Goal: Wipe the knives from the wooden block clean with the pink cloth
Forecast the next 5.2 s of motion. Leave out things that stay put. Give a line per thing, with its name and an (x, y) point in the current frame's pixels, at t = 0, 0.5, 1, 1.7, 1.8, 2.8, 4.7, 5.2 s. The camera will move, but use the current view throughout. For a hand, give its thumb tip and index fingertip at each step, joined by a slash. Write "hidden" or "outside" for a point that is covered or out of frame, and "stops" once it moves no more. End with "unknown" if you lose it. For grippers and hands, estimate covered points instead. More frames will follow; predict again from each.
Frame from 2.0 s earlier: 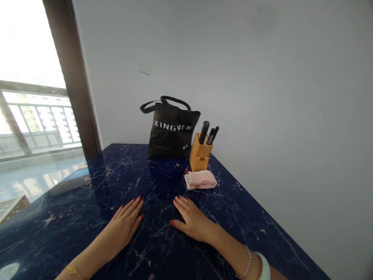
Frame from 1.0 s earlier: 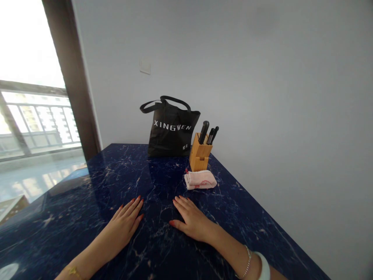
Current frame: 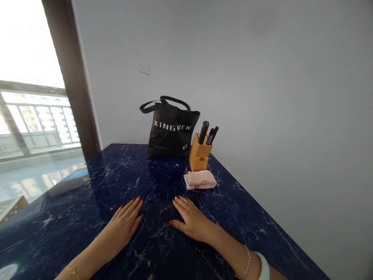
pink patterned cloth: (200, 180) (200, 180) (200, 180) (200, 180) (200, 180) (200, 180) hidden (209, 171)
black-handled cleaver: (203, 133) (203, 133) (203, 133) (202, 134) (202, 133) (158, 169) (146, 194) (147, 193)
left hand: (140, 218)/(145, 203) (140, 218)/(145, 202) (139, 217)/(145, 202) (140, 216)/(145, 202) (140, 216)/(145, 202) (143, 209)/(147, 200) (144, 210)/(145, 214) (148, 214)/(146, 214)

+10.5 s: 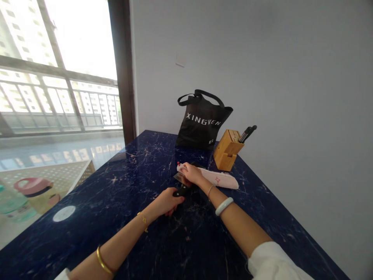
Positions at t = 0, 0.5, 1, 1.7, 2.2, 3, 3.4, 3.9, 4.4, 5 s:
pink patterned cloth: (216, 178) (214, 178) (209, 179) (218, 178) (225, 178) (213, 184) (216, 179) (220, 177) (213, 182) (218, 186)
right hand: (181, 171)/(180, 170) (181, 171)/(181, 169) (178, 174)/(177, 171) (185, 167)/(186, 166) (195, 163)/(196, 163) (177, 177)/(178, 174) (184, 165)/(184, 164) (189, 165)/(190, 163) (179, 181)/(180, 178) (185, 183)/(186, 182)

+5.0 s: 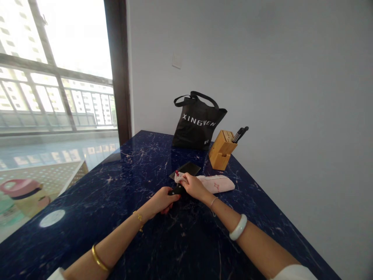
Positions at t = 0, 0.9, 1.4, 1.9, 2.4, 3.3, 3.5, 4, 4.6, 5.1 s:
pink patterned cloth: (212, 184) (224, 183) (217, 177) (207, 177) (211, 179) (217, 187) (215, 193) (215, 195) (220, 194) (220, 193)
black-handled cleaver: (184, 177) (180, 177) (179, 176) (178, 180) (179, 181) (188, 175) (186, 173) (184, 169) (176, 170) (178, 171)
left hand: (181, 194)/(176, 198) (178, 196)/(176, 197) (177, 196)/(176, 198) (177, 195)/(176, 197) (178, 194)/(176, 196) (173, 172)/(182, 185) (171, 168)/(181, 179) (170, 167)/(179, 175) (174, 178)/(179, 176) (175, 182)/(170, 176)
right hand: (181, 181)/(182, 180) (193, 169)/(194, 167) (186, 164)/(187, 162) (173, 168)/(174, 166) (178, 170)/(178, 168) (184, 181)/(182, 178) (180, 182)/(177, 179) (180, 181)/(176, 178) (198, 174)/(195, 175) (191, 167)/(189, 166)

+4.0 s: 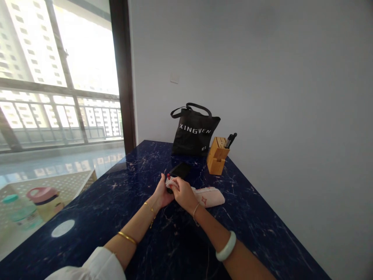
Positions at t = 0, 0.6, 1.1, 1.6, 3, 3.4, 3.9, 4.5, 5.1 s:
pink patterned cloth: (205, 197) (210, 196) (209, 195) (204, 197) (203, 197) (192, 184) (189, 191) (200, 183) (205, 192)
black-handled cleaver: (178, 174) (171, 175) (173, 176) (181, 177) (178, 162) (174, 166) (175, 165) (179, 172) (177, 165)
left hand: (166, 173)/(173, 180) (169, 183)/(174, 181) (170, 186)/(166, 181) (174, 195)/(173, 193) (171, 187)/(165, 186) (169, 184)/(164, 185) (170, 187)/(164, 187) (172, 192)/(167, 189) (168, 182)/(166, 188)
right hand: (173, 185)/(170, 183) (190, 178)/(187, 179) (182, 172)/(181, 171) (173, 182)/(173, 180) (174, 173)/(170, 172) (194, 165)/(191, 164) (176, 165)/(173, 166) (187, 149)/(186, 149) (179, 174)/(177, 175)

